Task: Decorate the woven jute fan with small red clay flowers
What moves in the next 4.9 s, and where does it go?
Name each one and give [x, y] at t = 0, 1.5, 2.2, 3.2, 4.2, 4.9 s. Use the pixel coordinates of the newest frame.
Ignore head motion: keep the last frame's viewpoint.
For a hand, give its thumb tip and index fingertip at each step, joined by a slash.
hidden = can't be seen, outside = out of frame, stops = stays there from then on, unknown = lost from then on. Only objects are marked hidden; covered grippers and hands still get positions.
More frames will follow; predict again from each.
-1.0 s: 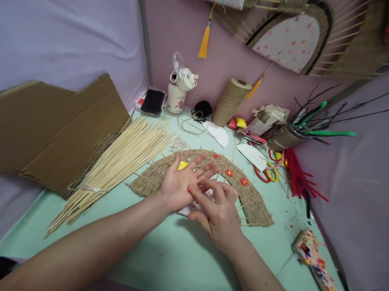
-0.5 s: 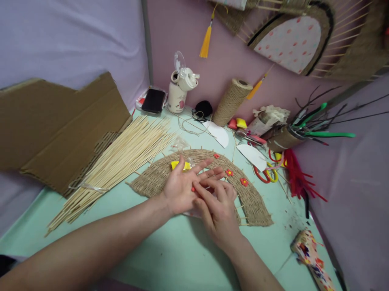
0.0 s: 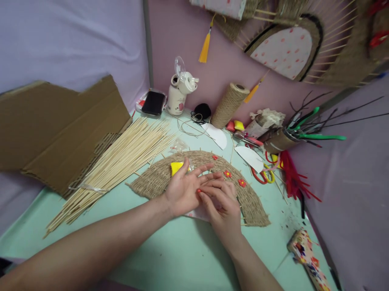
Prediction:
small red clay piece: [199, 192] [215, 156] [215, 157] [214, 158] hidden [215, 157]
left hand: [190, 156]/[213, 165] [207, 184]/[213, 185] stops
right hand: [203, 192]/[199, 191] [218, 155]/[216, 158] [222, 161]/[216, 158] [221, 163]/[214, 158] [217, 161]/[211, 155] [221, 161]/[214, 158]

